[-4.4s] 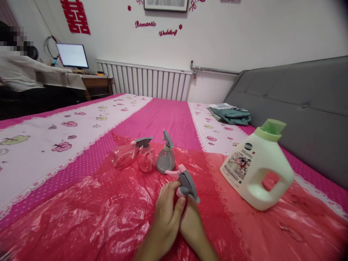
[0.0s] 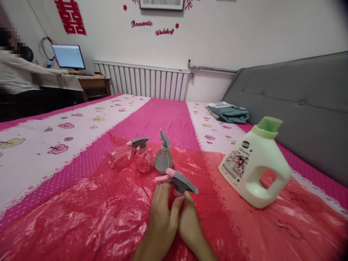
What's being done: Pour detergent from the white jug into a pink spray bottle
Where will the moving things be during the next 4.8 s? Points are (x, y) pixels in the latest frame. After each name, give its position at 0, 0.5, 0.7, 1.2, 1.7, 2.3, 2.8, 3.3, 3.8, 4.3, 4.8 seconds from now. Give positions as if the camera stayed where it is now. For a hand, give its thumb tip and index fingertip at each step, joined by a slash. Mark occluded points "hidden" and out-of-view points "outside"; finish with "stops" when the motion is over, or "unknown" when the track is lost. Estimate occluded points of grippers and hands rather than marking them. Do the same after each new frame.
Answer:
grey and pink spray head with tube: (181, 182) (158, 162) (145, 163) (126, 168) (102, 166) (102, 186) (105, 189) (102, 203) (100, 207) (111, 207) (111, 201)
left hand: (179, 192)/(180, 189) (170, 174)/(166, 169) (161, 172)/(155, 166) (141, 176)/(138, 166) (124, 173)/(120, 161) (110, 184)/(112, 181) (118, 192)/(116, 189) (119, 204)/(122, 194) (121, 204)/(126, 196) (122, 213)/(115, 207) (108, 196)/(114, 190)

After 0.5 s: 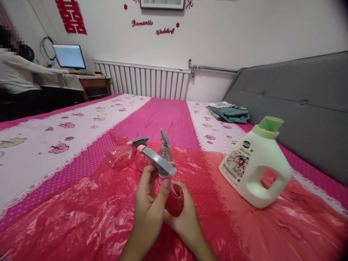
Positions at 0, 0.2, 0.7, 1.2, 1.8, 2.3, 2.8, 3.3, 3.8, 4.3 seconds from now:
grey and pink spray head with tube: (159, 162) (146, 162) (126, 168) (103, 166) (103, 185) (106, 188) (103, 202) (101, 206) (111, 206) (112, 200)
left hand: (170, 173)/(166, 168) (161, 171)/(156, 165) (142, 176)/(138, 166) (125, 172)/(120, 160) (111, 183)/(113, 181) (119, 192)/(117, 188) (119, 204)/(122, 194) (121, 203)/(127, 195) (122, 212)/(116, 206) (109, 195)/(114, 190)

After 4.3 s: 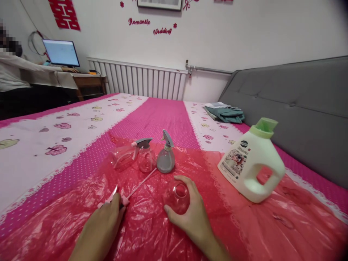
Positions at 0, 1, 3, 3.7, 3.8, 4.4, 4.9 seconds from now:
clear pink spray bottle body: (178, 199) (195, 206) (184, 194) stops
white detergent jug with green cap: (252, 164) (252, 164) (305, 158) (226, 198) (226, 197) (240, 200) (247, 203)
left hand: (114, 196)/(119, 190) (195, 226)/(183, 189) (162, 204)/(154, 175) (280, 166)/(285, 128) (317, 183)/(322, 152) (297, 156)/(293, 152) (277, 142)/(268, 144)
right hand: (169, 204)/(174, 180) (188, 219)/(186, 186) (313, 177)/(325, 182) (246, 193)/(246, 194) (246, 192)/(245, 194) (252, 192)/(251, 200) (255, 199)/(255, 204)

